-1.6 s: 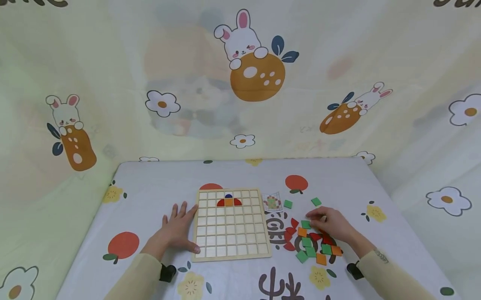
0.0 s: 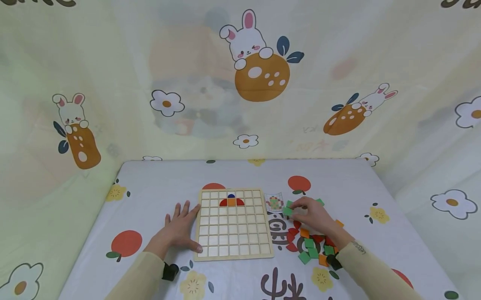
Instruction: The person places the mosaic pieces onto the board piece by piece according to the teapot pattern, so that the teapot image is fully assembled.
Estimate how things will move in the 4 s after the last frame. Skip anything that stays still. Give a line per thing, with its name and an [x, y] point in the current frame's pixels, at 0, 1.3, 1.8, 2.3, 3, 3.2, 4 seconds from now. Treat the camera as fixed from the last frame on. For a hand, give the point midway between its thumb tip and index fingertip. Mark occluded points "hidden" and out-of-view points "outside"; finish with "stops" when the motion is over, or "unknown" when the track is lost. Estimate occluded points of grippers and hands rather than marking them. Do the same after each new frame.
green square tile: [288, 212] [231, 209] [225, 210] stops
right hand: [295, 210] [240, 208] [236, 209] [235, 209] [234, 208] [235, 208] [280, 194]

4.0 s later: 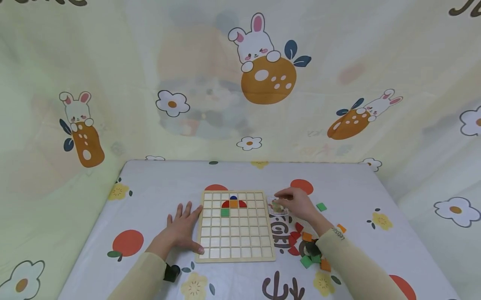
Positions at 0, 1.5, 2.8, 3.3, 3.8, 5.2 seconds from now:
green square tile: hidden [293, 208] [278, 202] [258, 204] [243, 209] [234, 212]
right hand: [283, 197] [302, 207] [286, 200] [268, 202] [253, 208] [243, 211]

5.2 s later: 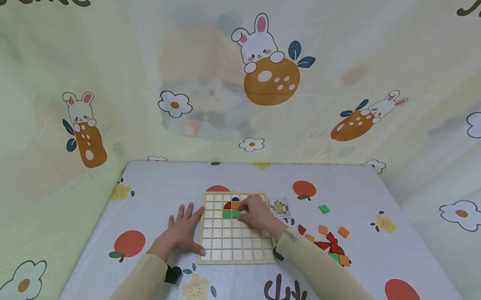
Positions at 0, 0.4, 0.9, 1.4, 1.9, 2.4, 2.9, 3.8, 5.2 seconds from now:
green square tile: [324, 209] [324, 209] [324, 209] [324, 209] [324, 209] [324, 209] [324, 209] [324, 209] [278, 202]
right hand: [245, 213] [245, 212] [247, 210] [261, 201] [291, 195] [326, 197] [332, 205] [331, 208] [286, 201]

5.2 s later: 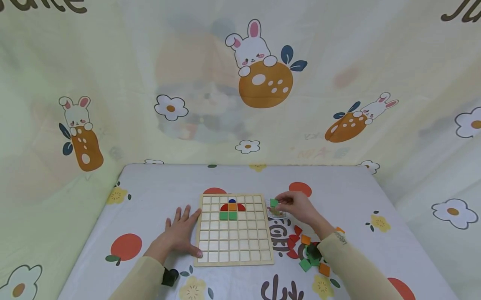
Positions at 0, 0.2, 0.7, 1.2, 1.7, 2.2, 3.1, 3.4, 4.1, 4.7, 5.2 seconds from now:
green square tile: [274, 203] [265, 205] [249, 213] [244, 214] stops
right hand: [282, 202] [273, 204] [258, 211] [253, 213] [251, 214] [250, 214] [253, 213] [253, 213] [288, 207] [326, 217] [338, 237]

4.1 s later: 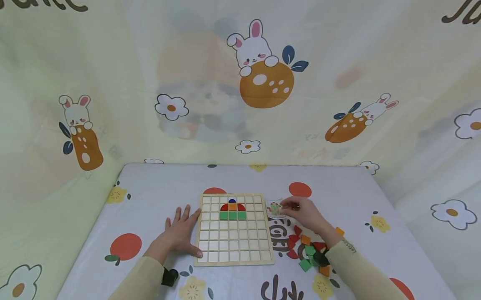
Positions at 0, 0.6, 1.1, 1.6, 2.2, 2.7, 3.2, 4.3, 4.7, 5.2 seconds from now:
green square tile: hidden [330, 258] [330, 258] [330, 258] [329, 258] [330, 257] [328, 251] [293, 232] [273, 228] [246, 224]
right hand: [288, 207] [326, 217] [338, 238] [337, 252] [335, 255] [336, 255] [335, 250] [301, 231] [282, 226] [256, 222]

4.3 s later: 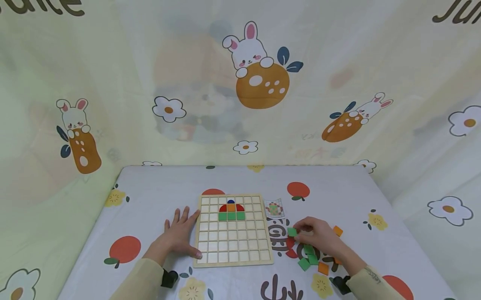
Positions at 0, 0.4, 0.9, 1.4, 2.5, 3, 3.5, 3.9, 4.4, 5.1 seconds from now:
green square tile: [292, 232] [272, 228] [245, 224] [234, 224] stops
orange square tile: [317, 229] [317, 229] [317, 229] [317, 229] [317, 229] [317, 229] [317, 229] [317, 229] [317, 227] [287, 218]
right hand: [299, 230] [281, 226] [255, 222] [244, 222] [245, 219] [296, 216] [322, 223] [322, 227] [324, 226] [294, 216]

